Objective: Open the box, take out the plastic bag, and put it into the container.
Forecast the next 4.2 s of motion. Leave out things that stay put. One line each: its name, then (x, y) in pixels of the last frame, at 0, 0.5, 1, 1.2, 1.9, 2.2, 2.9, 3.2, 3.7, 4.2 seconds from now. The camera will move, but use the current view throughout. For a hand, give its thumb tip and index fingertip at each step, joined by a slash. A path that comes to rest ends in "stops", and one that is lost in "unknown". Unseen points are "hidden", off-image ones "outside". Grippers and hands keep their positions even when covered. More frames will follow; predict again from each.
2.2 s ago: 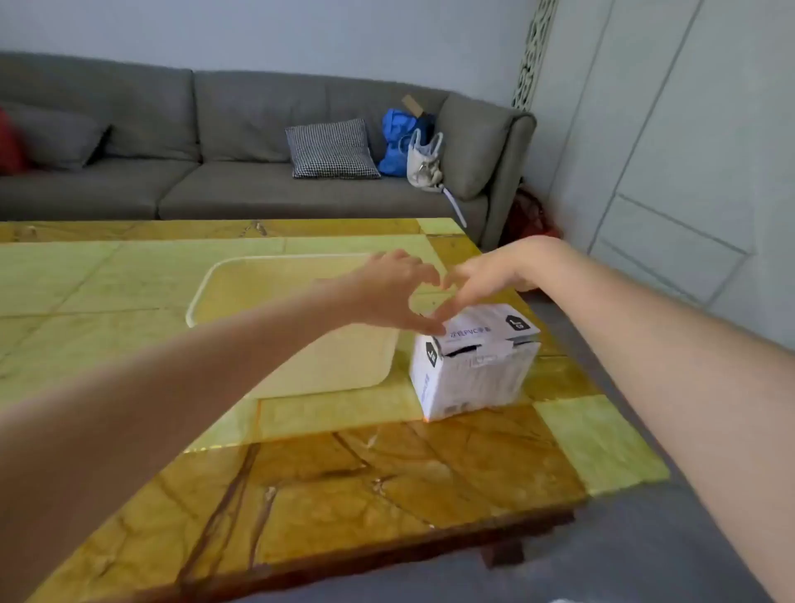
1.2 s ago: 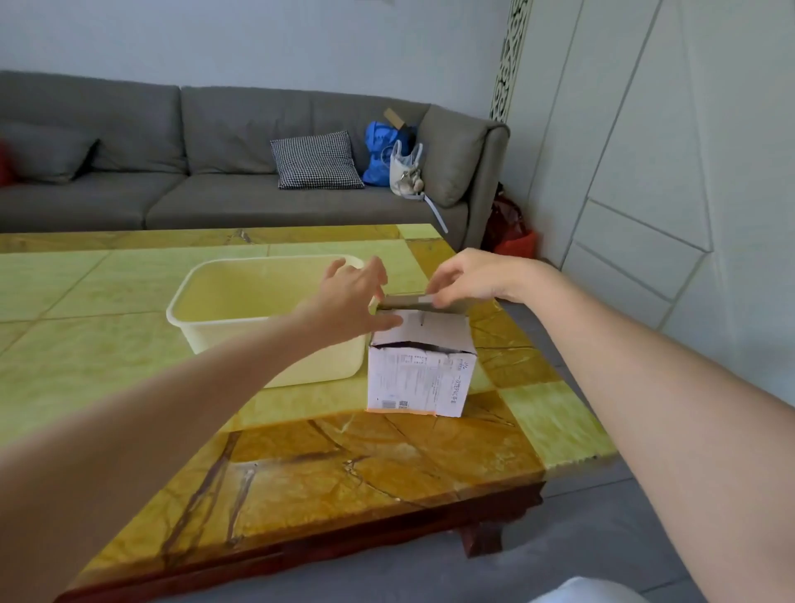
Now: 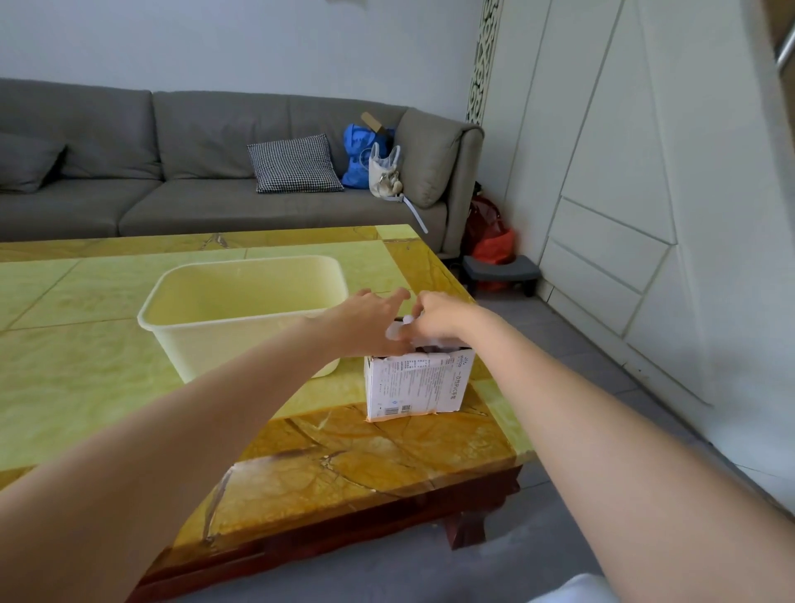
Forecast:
clear plastic glove: hidden hidden hidden hidden (422, 327) (407, 274) (362, 266) (313, 254) (271, 211) (267, 242)
left hand: (417, 343)/(411, 290) (425, 348)/(433, 320) (435, 340)/(430, 310) (429, 351)/(432, 307) (364, 315)/(389, 284) (419, 300)/(397, 248) (323, 222)/(327, 236) (316, 215)/(313, 227) (210, 166)/(211, 172) (251, 192)/(257, 178)
right hand: (387, 334)/(414, 316) (491, 296)/(474, 289) (443, 340)/(440, 336) (443, 331)/(440, 332) (446, 299)/(444, 305) (415, 238)/(433, 235) (366, 262)/(371, 227) (312, 245)/(318, 224) (322, 164)/(329, 139) (276, 196)/(270, 178)

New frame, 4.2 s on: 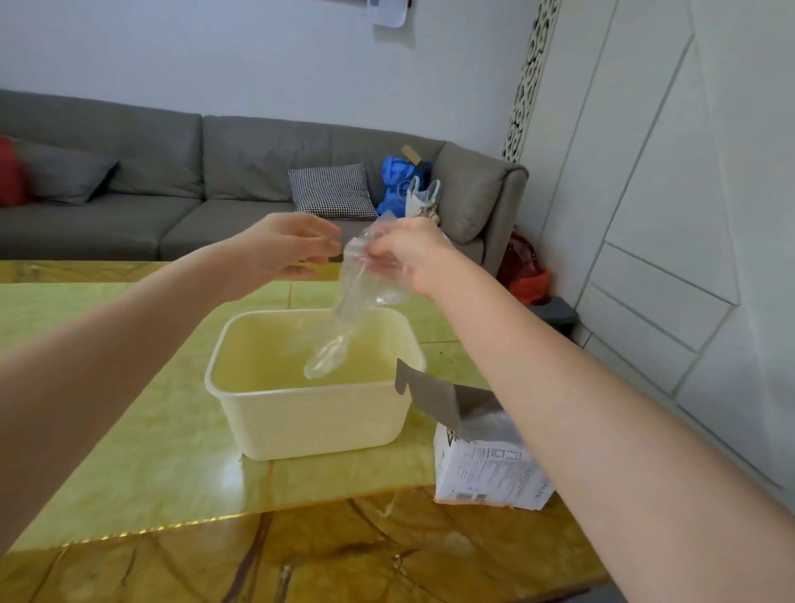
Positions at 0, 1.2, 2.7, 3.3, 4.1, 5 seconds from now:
clear plastic glove: (350, 305) (349, 348) hidden hidden hidden hidden
clear plastic glove: hidden hidden (510, 427) (533, 370) (495, 353) (428, 270)
left hand: (342, 252)/(345, 235) (334, 323)/(343, 321) (487, 407)/(492, 407) (496, 360)/(502, 369) (486, 291)/(495, 312) (385, 275)/(365, 274)
right hand: (364, 255)/(362, 237) (402, 333)/(386, 319) (542, 413)/(526, 411) (551, 294)/(542, 293) (486, 248)/(486, 282) (498, 213)/(497, 198)

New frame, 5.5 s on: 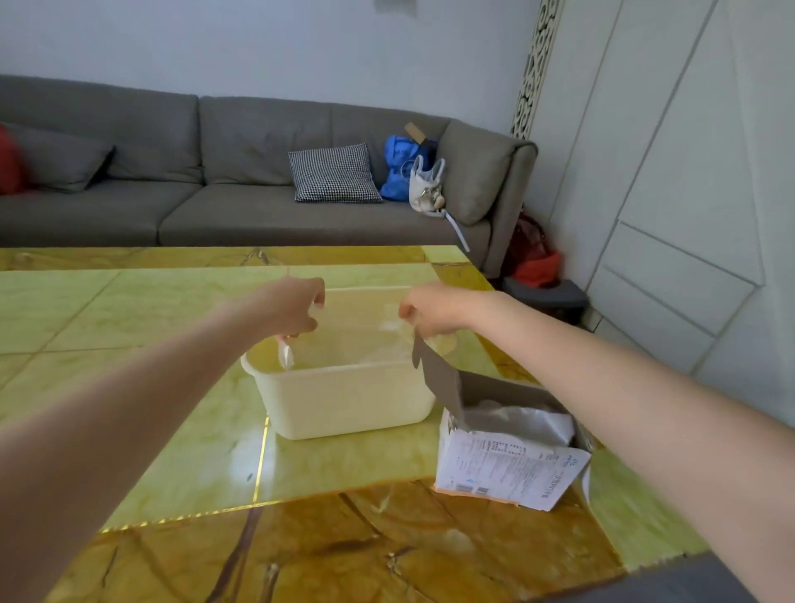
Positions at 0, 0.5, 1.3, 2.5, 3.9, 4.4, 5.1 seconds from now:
clear plastic glove: (360, 329) (365, 347) hidden hidden hidden hidden hidden
clear plastic glove: hidden hidden (511, 424) (518, 354) (423, 257) (354, 327) (363, 351)
left hand: (307, 317)/(317, 302) (330, 354)/(343, 365) (500, 379)/(506, 388) (498, 343)/(489, 354) (397, 245)/(389, 259) (301, 280)/(298, 284) (330, 372)/(332, 375)
right hand: (421, 323)/(401, 312) (404, 350)/(408, 338) (524, 431)/(531, 424) (515, 305)/(512, 305) (462, 136)/(464, 142) (425, 288)/(406, 304) (413, 357)/(424, 357)

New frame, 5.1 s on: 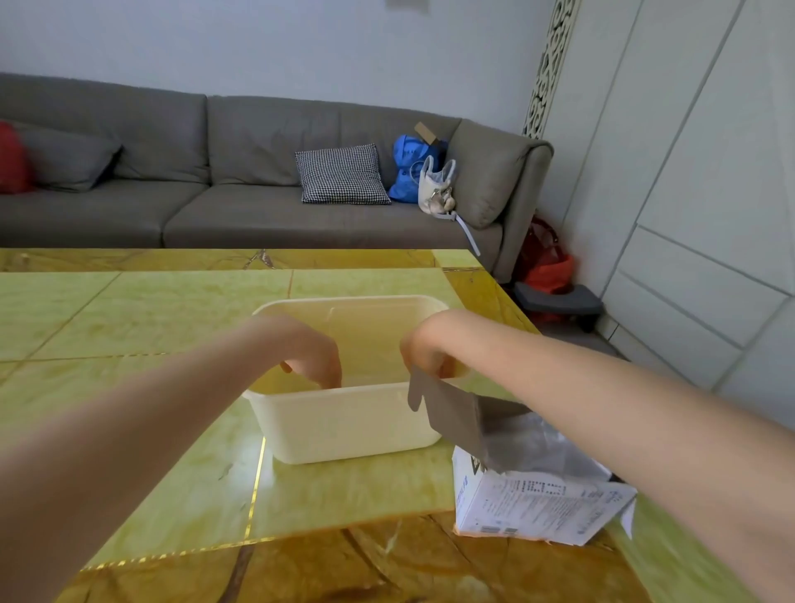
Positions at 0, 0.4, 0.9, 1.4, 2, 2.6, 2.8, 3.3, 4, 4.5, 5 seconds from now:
clear plastic glove: hidden hidden hidden (562, 417) (536, 375) (503, 342) (440, 294) (338, 267) (380, 352) (373, 361) hidden
left hand: (333, 389)/(335, 391) (358, 343)/(364, 350) (544, 391)/(541, 391) (569, 433)/(525, 408) (530, 356)/(532, 362) (490, 246)/(470, 249) (412, 216)/(375, 199) (327, 180)/(330, 230) (356, 359)/(359, 344) (348, 382)/(353, 349) (364, 341)/(364, 331)
right hand: (424, 372)/(437, 374) (422, 348)/(424, 342) (538, 444)/(558, 413) (555, 354)/(538, 359) (566, 310)/(560, 315) (529, 221)/(498, 226) (496, 173)/(477, 183) (378, 176)/(349, 143) (431, 366)/(426, 352) (410, 351)/(415, 356) (421, 319)/(411, 335)

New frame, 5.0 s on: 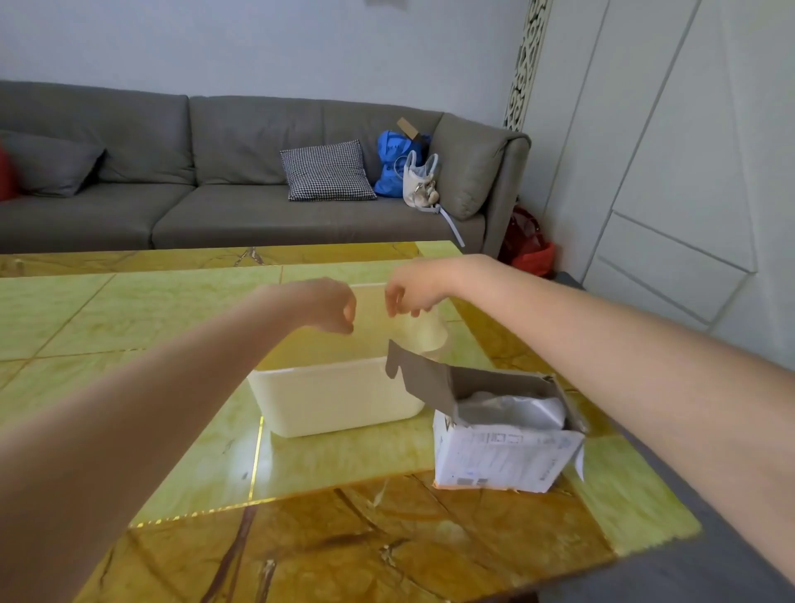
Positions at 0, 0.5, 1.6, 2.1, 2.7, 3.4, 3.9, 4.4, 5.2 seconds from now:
clear plastic glove: hidden hidden (512, 373) (509, 363) (482, 339) (452, 292) (451, 299) (352, 289) (357, 341)
left hand: (349, 324)/(350, 316) (480, 383)/(486, 390) (498, 350)/(480, 343) (485, 359)/(462, 358) (458, 290)/(453, 293) (419, 238)/(419, 252) (451, 274)/(438, 242) (322, 287)/(312, 291) (319, 322)/(331, 319)
right hand: (400, 303)/(393, 318) (519, 412)/(525, 408) (477, 312)/(501, 319) (510, 343)/(514, 332) (515, 398)/(521, 403) (466, 221)/(481, 248) (437, 255)/(413, 246) (404, 253)/(400, 251) (384, 337)/(378, 328)

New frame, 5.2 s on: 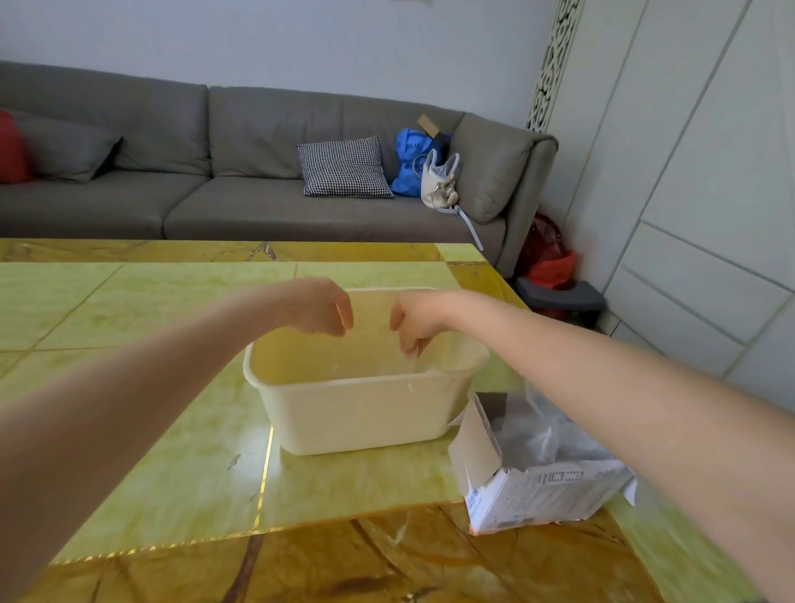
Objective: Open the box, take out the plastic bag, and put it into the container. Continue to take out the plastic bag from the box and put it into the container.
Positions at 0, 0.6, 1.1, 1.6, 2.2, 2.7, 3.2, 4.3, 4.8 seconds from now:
clear plastic glove: (553, 426) (553, 426) (553, 426) (571, 422) (546, 291) (450, 273) (357, 310) (365, 363) hidden
left hand: (339, 327)/(351, 325) (354, 342)/(365, 344) (389, 312)/(405, 319) (518, 404)/(505, 397) (523, 294)/(511, 297) (386, 281)/(375, 285) (312, 266)/(301, 288) (320, 390)/(325, 389) (376, 333)/(377, 334)
right hand: (409, 347)/(401, 336) (416, 341)/(398, 320) (436, 301)/(418, 309) (534, 423)/(515, 390) (569, 205)/(579, 209) (548, 246)/(546, 200) (433, 272)/(400, 266) (403, 373)/(403, 373) (426, 316)/(419, 321)

